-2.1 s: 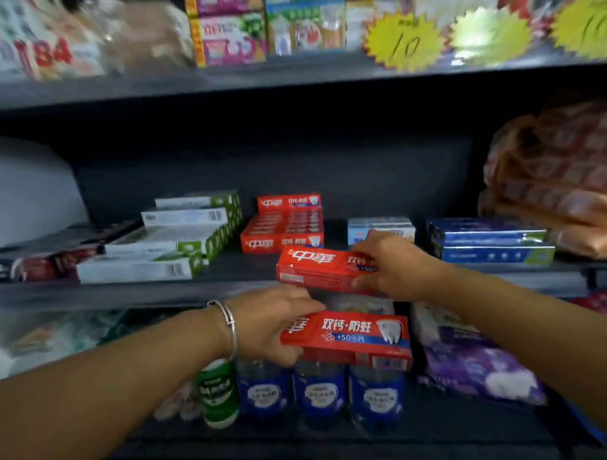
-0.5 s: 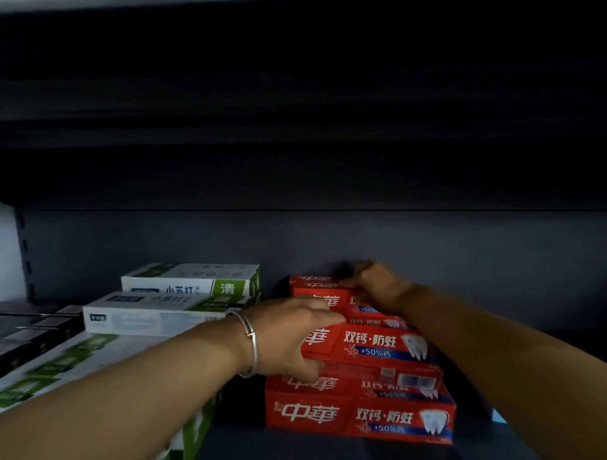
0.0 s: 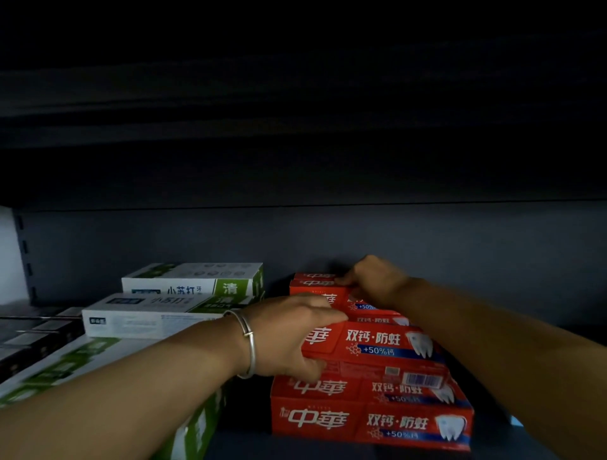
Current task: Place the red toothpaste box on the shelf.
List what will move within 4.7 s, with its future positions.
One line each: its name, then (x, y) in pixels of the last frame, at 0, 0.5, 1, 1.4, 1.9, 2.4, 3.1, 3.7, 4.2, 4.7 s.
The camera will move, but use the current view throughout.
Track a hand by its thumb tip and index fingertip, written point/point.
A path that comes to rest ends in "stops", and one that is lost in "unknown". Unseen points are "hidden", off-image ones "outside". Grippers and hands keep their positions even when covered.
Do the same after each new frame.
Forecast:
red toothpaste box: (365, 351) (364, 350) (368, 317) (349, 310) (345, 305) (350, 300) stops
left hand: (335, 364)/(362, 319) (334, 365)/(361, 320) (349, 329)/(368, 276) (362, 335)/(384, 322) (358, 342)/(376, 326) (433, 424)/(432, 380) unknown
right hand: (346, 287)/(332, 277) (345, 287)/(333, 278) (365, 309)/(351, 296) (368, 304)/(350, 283) (363, 298)/(347, 278) (442, 387)/(399, 350) unknown

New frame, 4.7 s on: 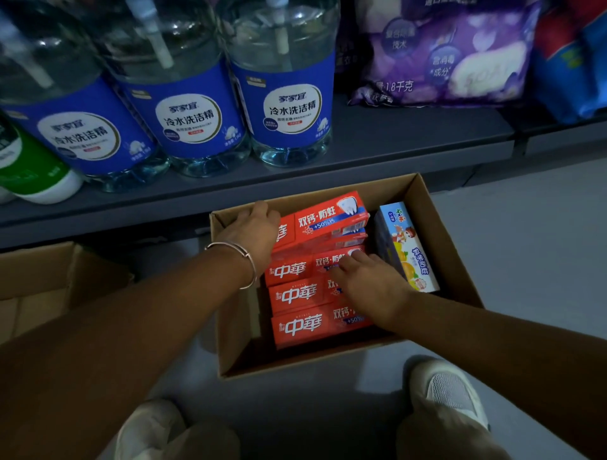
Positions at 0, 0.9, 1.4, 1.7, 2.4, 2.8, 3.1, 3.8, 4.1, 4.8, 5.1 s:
red toothpaste box: (311, 223) (315, 228) (309, 204) (280, 102) hidden hidden hidden hidden hidden hidden hidden
red toothpaste box: (324, 290) (323, 279) (320, 276) (317, 233) hidden hidden hidden outside outside hidden hidden
left hand: (271, 252)/(276, 220) (290, 250)/(284, 218) (269, 232)/(273, 188) (201, 152)/(210, 67) unknown
right hand: (335, 288)/(326, 262) (318, 287)/(320, 253) (325, 274)/(311, 236) (359, 264)/(329, 195) unknown

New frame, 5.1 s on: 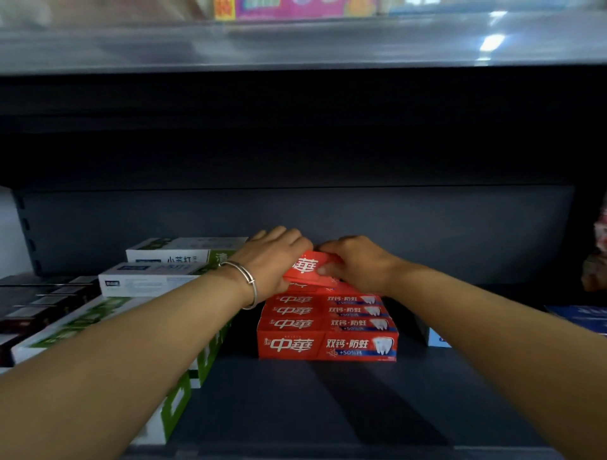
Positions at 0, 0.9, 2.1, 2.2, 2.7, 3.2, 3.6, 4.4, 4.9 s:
red toothpaste box: (327, 268) (324, 289) hidden hidden hidden hidden hidden hidden hidden
red toothpaste box: outside outside outside outside outside outside outside (466, 358) (335, 292)
red toothpaste box: outside outside outside outside outside outside outside outside (373, 403)
left hand: (302, 276)/(318, 240) (262, 294)/(261, 290) outside outside outside outside outside outside (322, 413)/(346, 348)
right hand: (313, 267)/(310, 256) (314, 279)/(307, 256) outside outside outside outside outside (485, 386)/(469, 295) (350, 305)/(325, 252)

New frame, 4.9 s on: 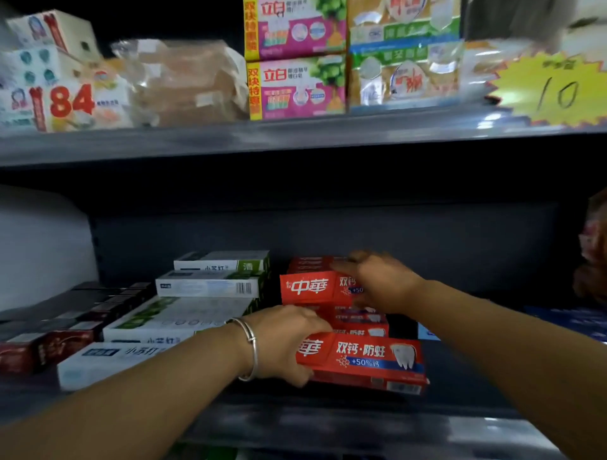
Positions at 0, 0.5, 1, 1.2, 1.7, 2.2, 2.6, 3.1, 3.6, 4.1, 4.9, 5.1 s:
red toothpaste box: (334, 288) (325, 297) (326, 297) (326, 298) (331, 298) stops
red toothpaste box: (356, 361) (343, 356) (344, 353) (345, 352) (337, 340) (323, 341) (323, 341) (332, 347) stops
left hand: (321, 368)/(340, 327) (314, 361)/(332, 328) (318, 363)/(335, 328) (316, 363)/(333, 327) (316, 344)/(328, 305) (294, 359)/(321, 362) (301, 359)/(327, 360) (329, 400)/(352, 386) outside outside outside outside
right hand: (346, 299)/(328, 259) (333, 306)/(318, 271) (331, 297)/(318, 271) (327, 290)/(318, 270) (333, 334)/(322, 317) (332, 336)/(323, 313) (333, 337)/(324, 314) (354, 352)/(339, 331) outside outside outside outside

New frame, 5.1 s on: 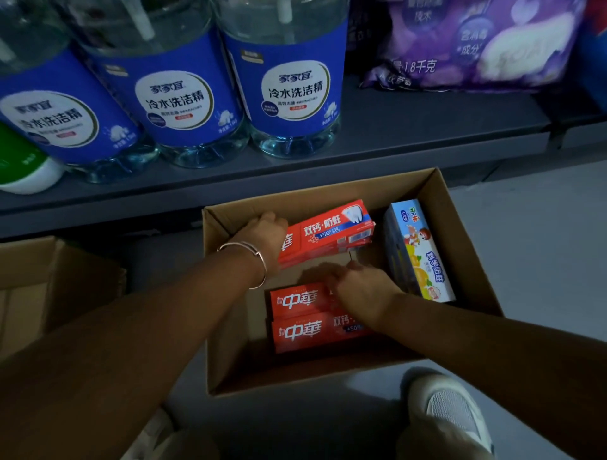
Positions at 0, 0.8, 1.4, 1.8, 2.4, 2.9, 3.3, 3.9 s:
red toothpaste box: (324, 297) (327, 283) (240, 155) hidden hidden hidden hidden hidden
right hand: (329, 286)/(313, 271) (332, 284)/(324, 256) (379, 334)/(310, 169) unknown

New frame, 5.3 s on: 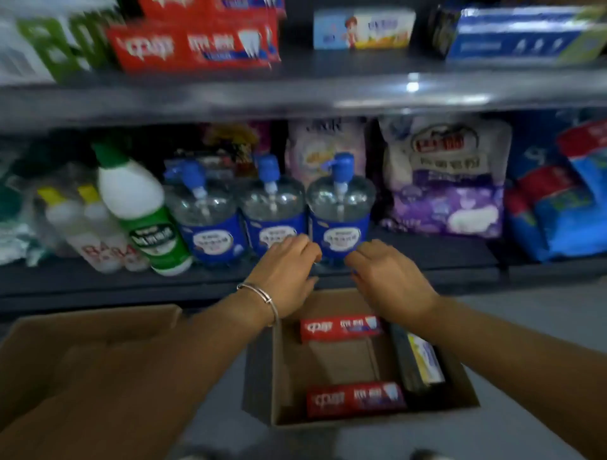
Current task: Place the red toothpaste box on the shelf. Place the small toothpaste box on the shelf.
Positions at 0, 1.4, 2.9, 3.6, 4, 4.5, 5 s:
red toothpaste box: (341, 328) (344, 337) outside outside (200, 10) (210, 0) (210, 0)
red toothpaste box: (356, 398) (357, 391) outside (180, 24) (183, 52) (170, 60) (170, 60)
left hand: (323, 282)/(322, 262) (329, 390)/(339, 367) (132, 35)/outside (143, 50)/(167, 6) (152, 60)/(177, 21) (228, 61)/(239, 23) (383, 281)/(388, 251)
right hand: (368, 296)/(360, 284) (353, 344)/(351, 320) outside outside outside (286, 35)/(275, 22) (420, 260)/(412, 243)

